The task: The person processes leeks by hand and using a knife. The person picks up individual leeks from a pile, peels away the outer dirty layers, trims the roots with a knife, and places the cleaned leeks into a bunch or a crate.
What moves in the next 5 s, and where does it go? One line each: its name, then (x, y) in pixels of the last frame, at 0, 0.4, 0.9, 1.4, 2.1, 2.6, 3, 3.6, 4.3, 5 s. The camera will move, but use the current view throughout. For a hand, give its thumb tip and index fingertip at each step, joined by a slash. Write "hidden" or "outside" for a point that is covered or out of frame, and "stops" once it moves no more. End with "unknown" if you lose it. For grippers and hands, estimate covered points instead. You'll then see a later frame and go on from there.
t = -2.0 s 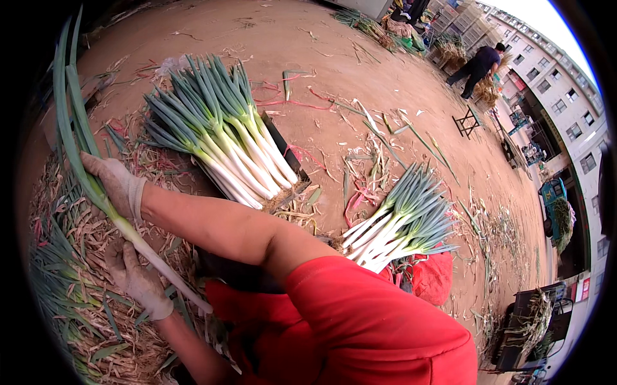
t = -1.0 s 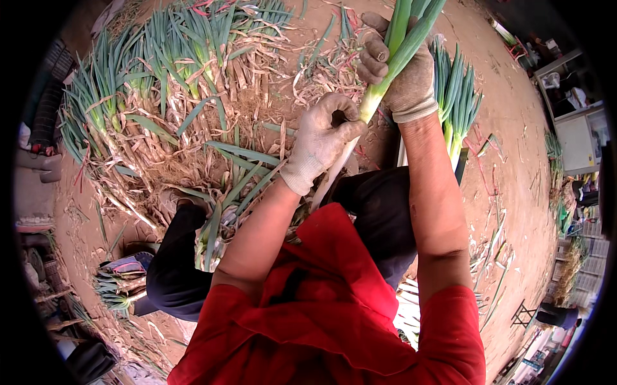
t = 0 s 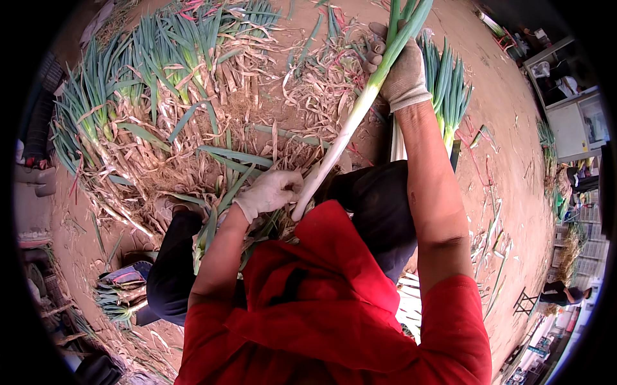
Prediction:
long leek with a few green leaves: (366, 98) (385, 98) (378, 99) (381, 102) (388, 108) (391, 67) (402, 67) (391, 77) (400, 64) (420, 67)
left hand: (291, 199)/(292, 193) (251, 233)/(249, 227) (347, 146)/(347, 136) (361, 135)/(359, 118) (261, 212)/(259, 204) (326, 161)/(326, 159) (331, 184)/(336, 184) (287, 237)/(288, 231) (332, 144)/(332, 133) (343, 197)/(342, 189)
right hand: (406, 26)/(375, 27) (431, 40)/(409, 40) (423, 38)/(403, 45) (425, 39)/(407, 45) (441, 55)/(426, 60) (396, 39)/(391, 43) (393, 47)/(392, 49) (385, 50)/(382, 51) (408, 55)/(408, 56) (418, 63)/(420, 65)

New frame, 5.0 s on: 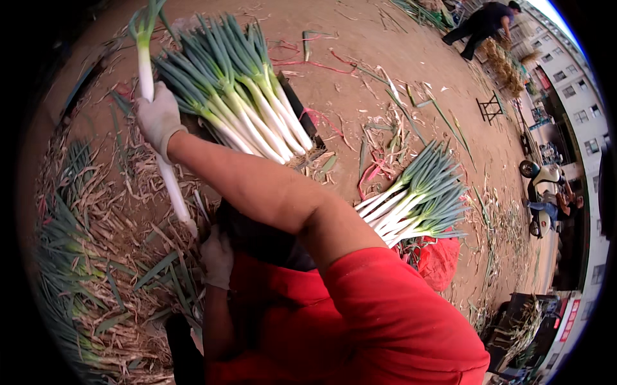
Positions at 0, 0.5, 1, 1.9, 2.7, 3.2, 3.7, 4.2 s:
long leek with a few green leaves: (148, 96) (213, 74) (281, 85) hidden hidden hidden hidden hidden
thick leek with fanned green leaves: hidden hidden hidden (110, 215) (114, 204) (104, 233) (107, 211) (121, 243)
left hand: (224, 234)/(220, 227) (224, 284)/(225, 284) (233, 282)/(235, 283) (151, 246)/(147, 243) (166, 215)/(167, 214) (178, 241)/(179, 235) (216, 294)/(208, 283) (191, 266)/(192, 268)
right hand: (141, 99)/(149, 92) (183, 25)/(184, 28) (289, 93)/(295, 84) (324, 106)/(323, 98) (322, 108)/(325, 104) (227, 136)/(228, 139) (106, 165)/(102, 174) (154, 251)/(151, 247)

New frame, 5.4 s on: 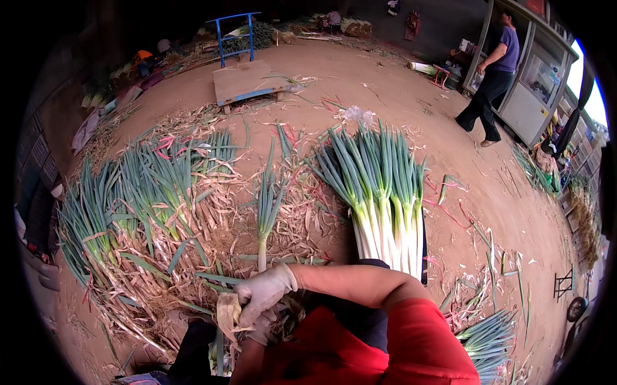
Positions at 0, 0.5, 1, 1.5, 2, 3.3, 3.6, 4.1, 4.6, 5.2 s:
thick leek with fanned green leaves: (262, 245) (278, 215) (291, 199) (310, 193) (272, 210) (308, 188) (294, 192) (282, 207) (309, 211) (310, 200)
left hand: (269, 300)/(268, 292) (292, 310)/(294, 305) (303, 306)/(305, 302) (260, 323)/(258, 321) (261, 196)/(263, 195) (242, 320)/(240, 320) (253, 253)/(246, 247) (286, 219)/(277, 212) (311, 289)/(309, 282) (277, 282)/(266, 275)
right hand: (241, 324)/(256, 322) (286, 184)/(287, 189) (299, 166)/(293, 167) (317, 157)/(311, 151) (273, 177)/(264, 170) (321, 151)/(312, 147) (301, 159)/(291, 155) (288, 170)/(278, 163) (322, 166)/(322, 162) (318, 163)/(321, 158)

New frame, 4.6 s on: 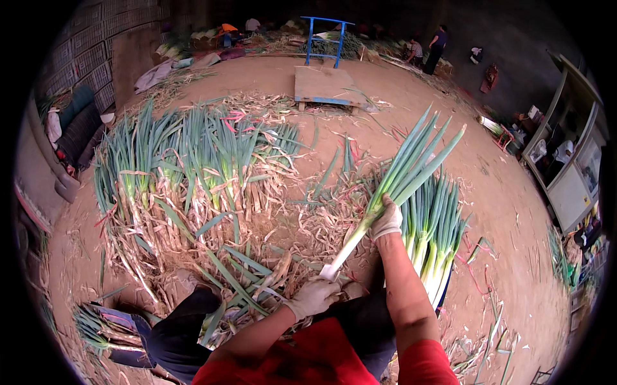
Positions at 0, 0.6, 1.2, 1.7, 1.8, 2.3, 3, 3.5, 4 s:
thick leek with fanned green leaves: (362, 229) (363, 220) (352, 201) (342, 213) (343, 217) (374, 218) (360, 201) (350, 215) (388, 205)
left hand: (333, 300)/(334, 294) (305, 283)/(296, 273) (317, 277)/(328, 280) (335, 227)/(331, 219) (341, 233)/(339, 230) (275, 346)/(276, 342) (322, 279)/(327, 283) (332, 298)/(334, 305) (265, 321)/(264, 324)
right hand: (384, 193)/(385, 189) (383, 189)/(386, 185) (365, 195)/(354, 177) (353, 184)/(347, 175) (353, 187)/(353, 173) (393, 184)/(400, 178) (358, 195)/(356, 193) (344, 206)/(346, 205) (389, 178)/(387, 180)

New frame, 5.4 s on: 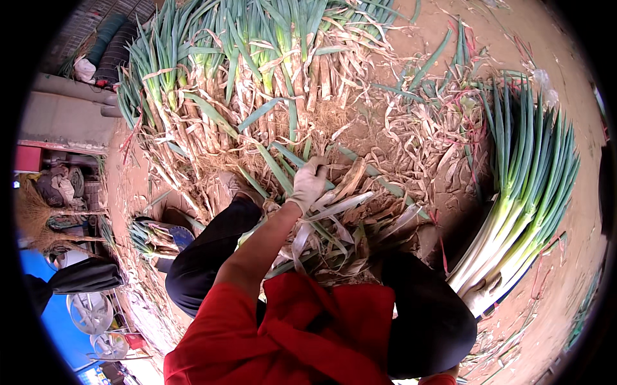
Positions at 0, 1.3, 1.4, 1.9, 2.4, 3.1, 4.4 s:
leek with a bent green leaf: hidden (385, 53) (399, 78) (415, 110) (466, 209) (418, 184) (491, 192)
left hand: (324, 168)/(326, 163) (393, 124)/(387, 123) (403, 161)/(398, 157) (398, 200)/(405, 197) (336, 338)/(354, 322) (337, 294)/(325, 260) (371, 293)/(377, 283)
right hand: (488, 280)/(502, 272) (487, 283)/(500, 277) (487, 283)/(500, 277) (486, 278)/(500, 274) (482, 177)/(459, 173) (432, 158)/(446, 168) (525, 133)/(505, 129)

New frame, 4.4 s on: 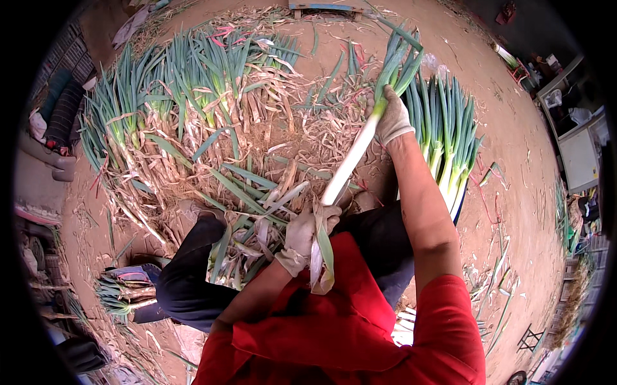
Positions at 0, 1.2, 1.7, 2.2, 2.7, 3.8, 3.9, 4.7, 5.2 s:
leek with a bent green leaf: (374, 119) (354, 127) (331, 130) (346, 122) (326, 113) (445, 136) (460, 141) (452, 182) hidden
left hand: (330, 219)/(331, 211) (257, 251)/(256, 243) (252, 250)/(271, 255) (247, 253)/(239, 238) (308, 213)/(313, 209) (266, 253)/(266, 249) (268, 254)/(268, 250) (290, 266)/(286, 265) (283, 193)/(284, 191)
right hand: (387, 84)/(375, 89) (361, 92)/(360, 94) (334, 106)/(333, 108) (340, 94)/(344, 96) (327, 87)/(325, 92) (439, 90)/(434, 86) (454, 94)/(449, 88) (443, 222)/(455, 217) (441, 234)/(454, 232)

